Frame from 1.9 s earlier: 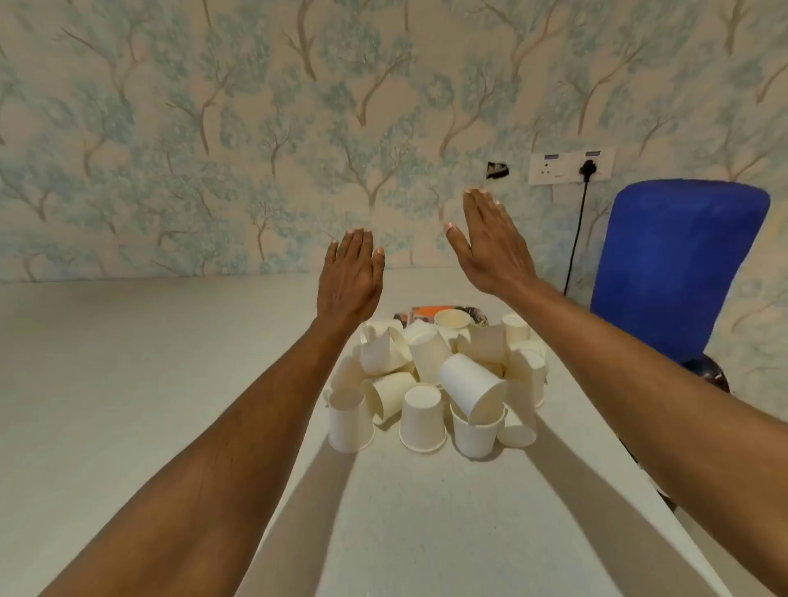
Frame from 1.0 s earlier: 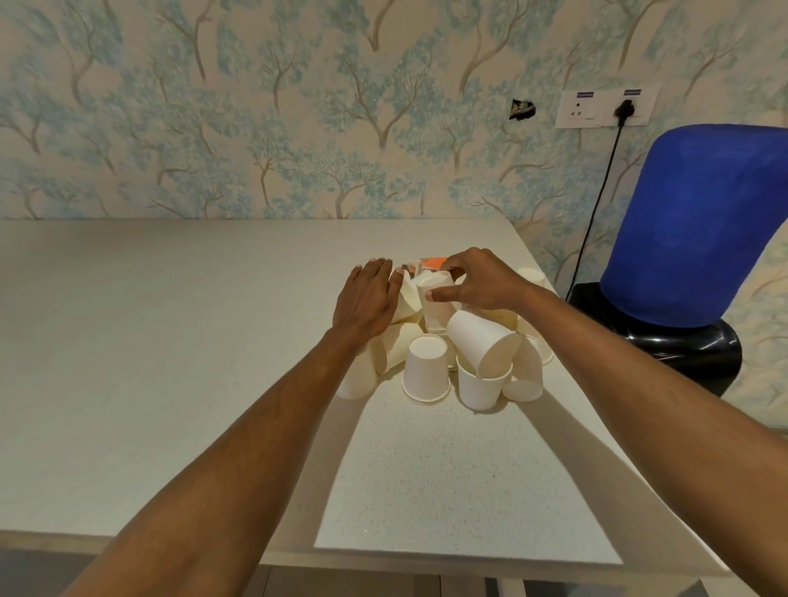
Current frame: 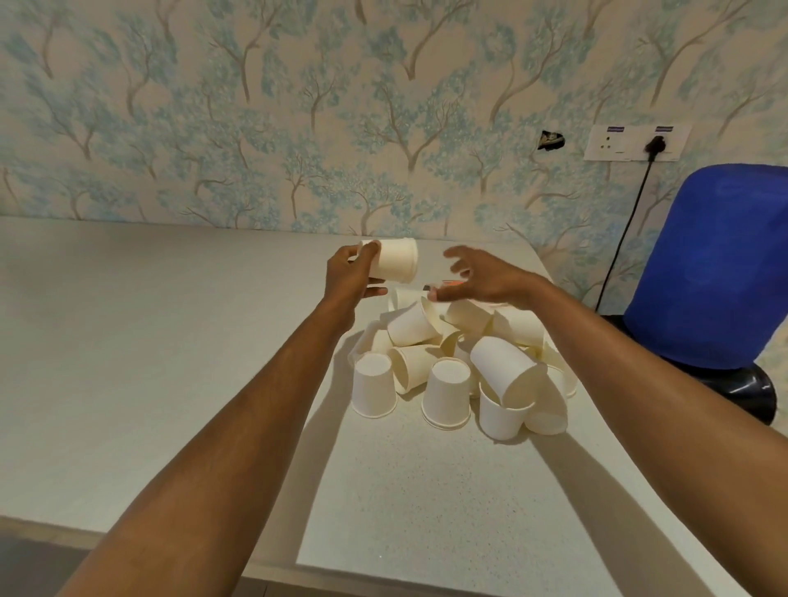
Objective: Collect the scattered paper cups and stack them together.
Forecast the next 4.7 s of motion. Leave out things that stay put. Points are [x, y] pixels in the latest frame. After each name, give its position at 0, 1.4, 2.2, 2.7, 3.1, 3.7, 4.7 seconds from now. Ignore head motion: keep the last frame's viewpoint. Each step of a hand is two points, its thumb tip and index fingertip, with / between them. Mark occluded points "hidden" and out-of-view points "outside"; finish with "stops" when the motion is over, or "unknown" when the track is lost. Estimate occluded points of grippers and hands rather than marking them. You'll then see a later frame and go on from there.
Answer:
stack of white paper cups: [393, 260] [366, 286] [406, 272] [428, 277] [437, 279] [437, 276] [410, 251]
white paper cup: [414, 324] [407, 319] [429, 265] hidden hidden hidden hidden
white paper cup: [517, 327] [517, 327] [517, 327] [517, 327] [521, 318] [482, 262] hidden
left hand: [374, 247]/[366, 250] [357, 287]/[356, 291] [391, 270]/[402, 274] [398, 274]/[400, 282] [406, 276]/[406, 283] [410, 267]/[416, 276] [387, 257]/[392, 263]
right hand: [430, 302]/[441, 260] [422, 328]/[416, 298] [429, 283]/[431, 250] [531, 341]/[528, 293] [533, 338]/[534, 303] [496, 277]/[497, 240] [493, 313]/[481, 279]

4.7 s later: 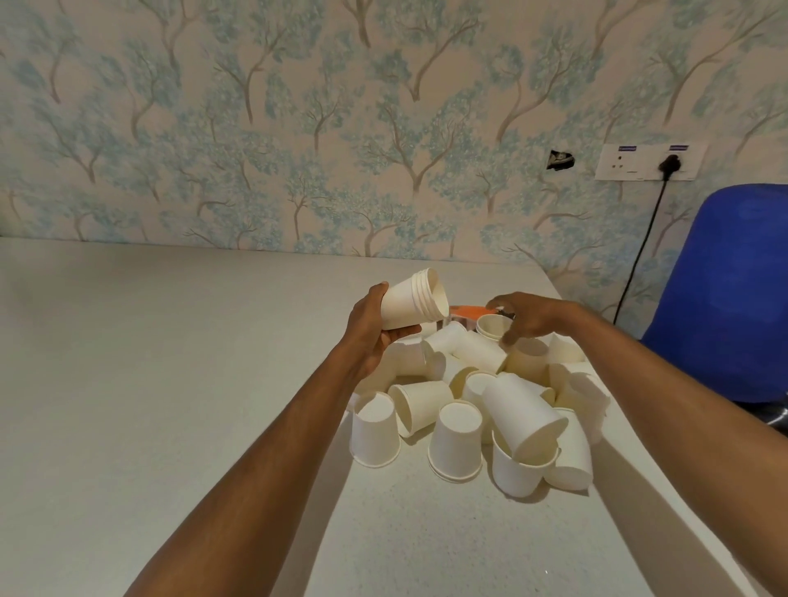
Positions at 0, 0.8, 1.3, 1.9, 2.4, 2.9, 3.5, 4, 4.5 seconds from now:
stack of white paper cups: [414, 300] [413, 308] [427, 308] [454, 321] [438, 339] [437, 340] [445, 341] [437, 347] [401, 333]
white paper cup: [495, 329] [504, 289] [478, 287] hidden hidden hidden hidden hidden hidden
white paper cup: [523, 417] [523, 417] [523, 417] [523, 417] [523, 417] [521, 418] [513, 351] hidden hidden
left hand: [389, 288]/[395, 294] [388, 295]/[394, 303] [402, 292]/[410, 301] [423, 305]/[430, 314] [408, 324]/[412, 331] [405, 326]/[410, 332] [420, 321]/[431, 329] [408, 323]/[422, 330] [368, 320]/[374, 326]
right hand: [504, 346]/[490, 308] [501, 294]/[504, 253] [492, 289]/[495, 268] [479, 321]/[486, 302] [495, 449]/[543, 378] [534, 428]/[548, 394] [550, 344]/[532, 341] [475, 324]/[464, 303] [498, 473]/[494, 401]

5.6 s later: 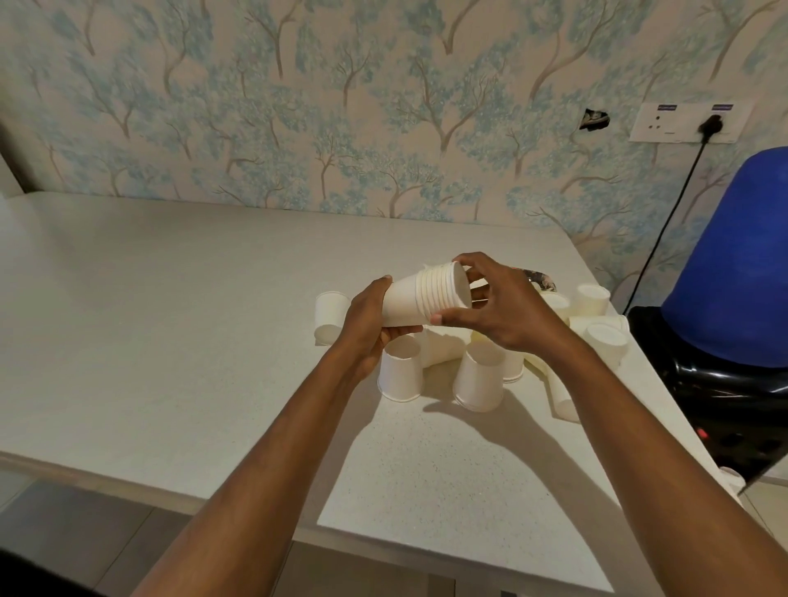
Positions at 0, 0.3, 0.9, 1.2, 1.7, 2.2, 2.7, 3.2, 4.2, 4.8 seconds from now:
stack of white paper cups: [422, 295] [416, 298] [420, 298] [417, 299] [428, 296] [388, 288] [373, 293] [380, 296] [402, 293] [372, 304]
white paper cup: [480, 375] [480, 375] [481, 371] [512, 334] [473, 292] hidden hidden hidden hidden hidden
white paper cup: [400, 369] [400, 369] [400, 369] [400, 369] [400, 369] [400, 369] [403, 366] [473, 310] hidden hidden
left hand: [389, 282]/[397, 289] [379, 285]/[388, 293] [384, 286]/[390, 294] [383, 286]/[387, 295] [394, 281]/[400, 286] [350, 281]/[354, 285] [335, 288]/[336, 290] [342, 289]/[345, 291] [360, 284]/[365, 289] [333, 298]/[335, 300]
right hand: [433, 320]/[452, 262] [460, 332]/[478, 279] [460, 384]/[502, 359] [489, 351]/[533, 320] [473, 325]/[468, 253] [463, 288]/[469, 285] [383, 371]/[425, 344] [451, 325]/[485, 287] [454, 280]/[460, 238] [434, 361]/[413, 316]

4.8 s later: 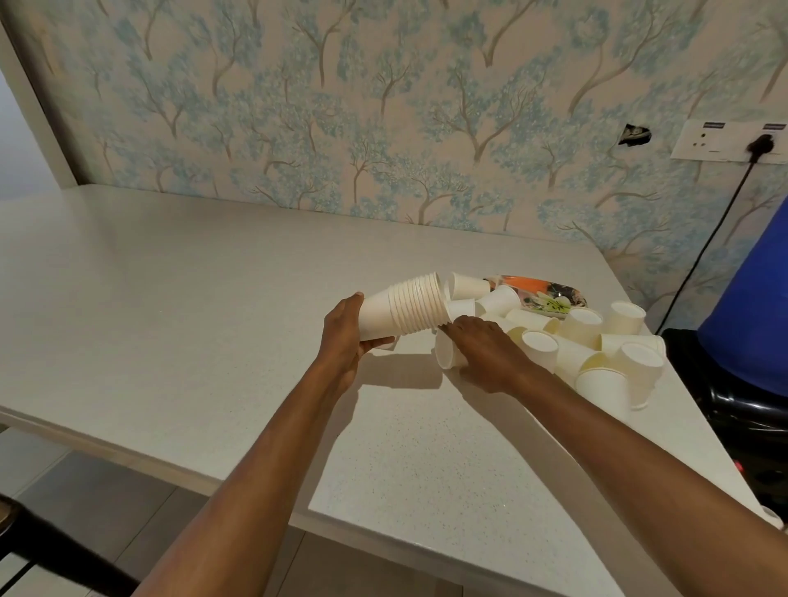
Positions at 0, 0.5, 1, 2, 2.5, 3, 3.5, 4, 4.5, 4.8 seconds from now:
stack of white paper cups: [403, 308] [391, 312] [403, 306] [353, 284] [379, 287] [432, 294] [451, 293] [456, 289] [507, 255] [540, 225]
white paper cup: [456, 347] [488, 273] [465, 281] hidden hidden hidden hidden hidden hidden hidden
white paper cup: hidden hidden hidden [381, 323] [439, 319] [490, 277] hidden hidden hidden hidden
left hand: [365, 300]/[367, 302] [355, 305]/[356, 305] [367, 300]/[367, 300] [317, 280]/[314, 282] [346, 282]/[346, 286] [398, 284]/[401, 289] [412, 285]/[415, 290] [418, 282]/[419, 287] [479, 218]/[460, 227] [538, 174]/[508, 186]
right hand: [460, 369]/[441, 322] [475, 279]/[501, 241] [463, 278]/[479, 267] [380, 302]/[411, 302] [438, 304]/[458, 287] [481, 274]/[497, 264] [522, 266]/[514, 266] [510, 302]/[523, 261] [542, 283]/[554, 239] [540, 276]/[561, 248]

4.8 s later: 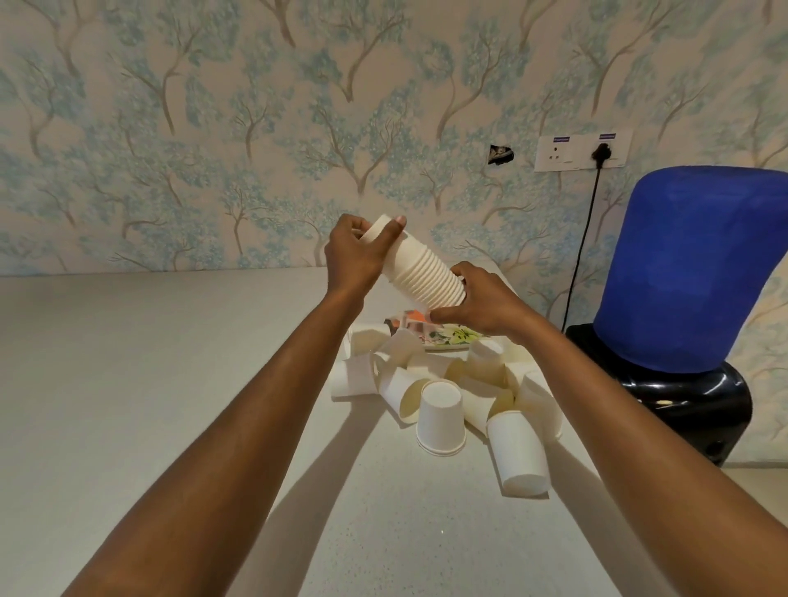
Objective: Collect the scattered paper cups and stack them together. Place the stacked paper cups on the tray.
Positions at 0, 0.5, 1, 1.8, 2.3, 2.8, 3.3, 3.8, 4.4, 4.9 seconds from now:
stack of white paper cups: [415, 266] [414, 263] [411, 292] stops
short stack of white paper cups: [399, 348] [399, 348] [399, 348] [399, 348] [406, 338] [374, 303] [314, 308] [305, 313] [313, 313] [324, 313]
white paper cup: [367, 343] [367, 343] [367, 343] [367, 343] [367, 343] [367, 343] [367, 343] [358, 334] [367, 279] [340, 303]
left hand: [398, 214]/[373, 229] [414, 241]/[405, 230] [411, 278]/[405, 264] [344, 297]/[350, 294] [333, 340]/[335, 336] [340, 302]/[343, 306] [311, 312]/[307, 301] [301, 318]/[306, 306] [305, 316]/[313, 305] [318, 315]/[327, 303]
right hand: [427, 320]/[444, 284] [409, 307]/[416, 287] [412, 331]/[414, 314] [407, 317]/[418, 317] [415, 322]/[422, 317] [392, 297]/[392, 299] [367, 307]/[369, 303] [361, 349]/[351, 308] [355, 280]/[373, 264] [330, 293]/[337, 294]

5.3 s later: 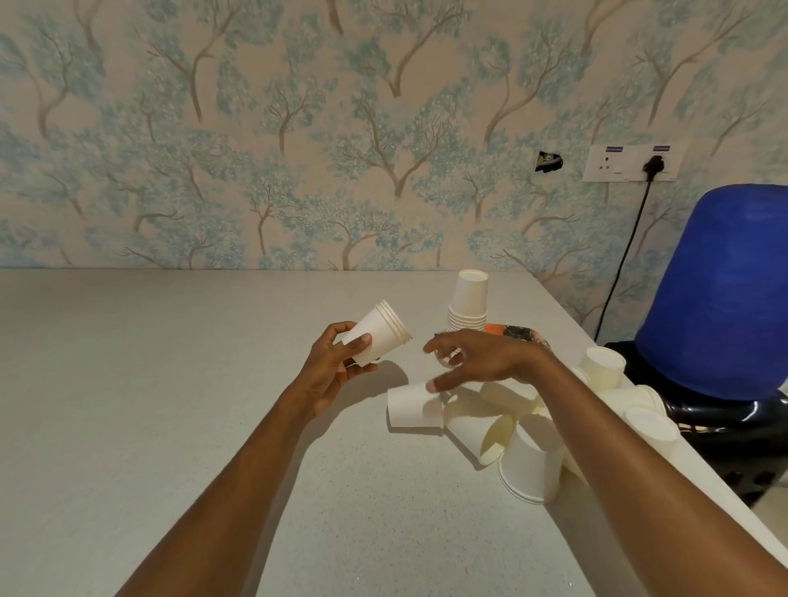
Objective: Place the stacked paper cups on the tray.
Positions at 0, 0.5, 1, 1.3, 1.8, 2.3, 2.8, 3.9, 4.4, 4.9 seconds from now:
short stack of white paper cups: [377, 332] [372, 336] [401, 346] [427, 351] [438, 354] [437, 363] [447, 360] [409, 361] [470, 357] [488, 344]
white paper cup: [415, 406] [437, 362] [445, 344] hidden hidden hidden hidden hidden hidden hidden
white paper cup: [510, 396] [510, 396] [510, 396] [510, 396] [509, 395] [513, 362] [491, 347] hidden hidden hidden
white paper cup: [478, 428] [478, 428] [478, 428] [478, 428] [478, 428] [478, 428] [478, 428] [493, 353] [508, 353] hidden
left hand: [367, 337]/[363, 328] [350, 329]/[358, 329] [385, 338]/[390, 335] [413, 339]/[416, 336] [420, 347]/[422, 342] [418, 357]/[420, 348] [434, 353]/[433, 343] [385, 355]/[392, 351] [460, 341]/[464, 341] [461, 333]/[466, 337]
right hand: [427, 386]/[423, 356] [446, 367]/[441, 338] [446, 346]/[445, 317] [450, 332]/[449, 324] [511, 412]/[505, 370] [521, 388]/[512, 341] [487, 371]/[480, 317] [488, 356]/[491, 331] [503, 317]/[488, 315] [594, 344]/[606, 325]

